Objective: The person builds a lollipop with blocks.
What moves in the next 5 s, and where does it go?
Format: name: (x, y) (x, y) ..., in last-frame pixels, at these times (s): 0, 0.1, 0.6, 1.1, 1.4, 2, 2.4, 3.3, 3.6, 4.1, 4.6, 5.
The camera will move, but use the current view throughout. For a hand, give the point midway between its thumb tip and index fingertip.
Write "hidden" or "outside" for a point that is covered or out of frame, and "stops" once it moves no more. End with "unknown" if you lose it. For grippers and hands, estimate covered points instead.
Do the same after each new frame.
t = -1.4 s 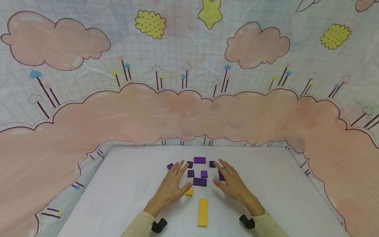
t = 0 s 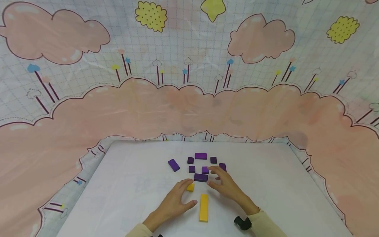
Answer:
small yellow square block: (190, 187) (190, 187) (190, 187) (190, 187) (190, 187) (190, 187) (189, 188) (190, 188) (191, 186) (196, 183) (201, 185) (203, 189)
left hand: (192, 190) (192, 191) (192, 198) (195, 204) (195, 205) (197, 209) (197, 210) (198, 211) stops
right hand: (203, 175) (202, 176) (197, 181) (194, 184) (192, 183) (187, 186) (186, 186) (186, 187) (186, 186) (190, 183) (197, 185) (199, 187)

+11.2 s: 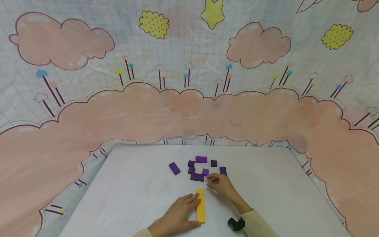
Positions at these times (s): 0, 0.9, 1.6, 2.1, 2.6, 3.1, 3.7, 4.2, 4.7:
dark purple rectangular block: (197, 177) (197, 177) (197, 177) (197, 177) (198, 177) (199, 178) (201, 181) (201, 183) (201, 185)

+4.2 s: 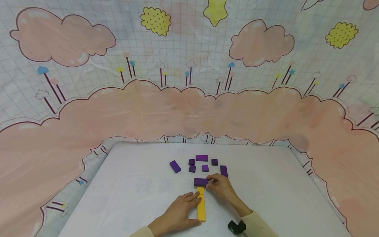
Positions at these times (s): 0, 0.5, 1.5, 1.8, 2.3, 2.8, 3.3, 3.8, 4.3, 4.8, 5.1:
right hand: (202, 182) (202, 184) (201, 185) (201, 185) (201, 185) (203, 181) (205, 175) (200, 170) (196, 168) (193, 169) (192, 168)

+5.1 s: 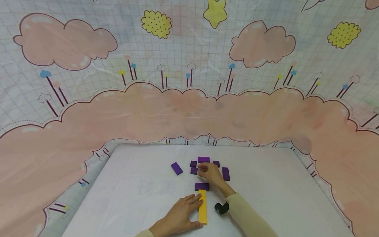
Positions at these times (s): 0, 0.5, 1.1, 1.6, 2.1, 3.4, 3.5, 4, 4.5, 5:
small dark purple square block: (194, 171) (194, 171) (194, 170) (194, 170) (195, 172) (200, 177) stops
right hand: (194, 170) (192, 170) (191, 170) (191, 171) (193, 172) (198, 176) stops

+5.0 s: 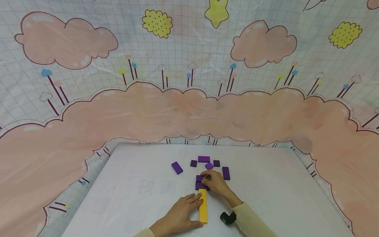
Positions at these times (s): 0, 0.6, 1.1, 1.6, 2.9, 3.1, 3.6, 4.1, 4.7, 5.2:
right hand: (197, 178) (198, 178) (198, 177) (200, 173) (208, 168) (209, 168) (208, 168) (207, 168) stops

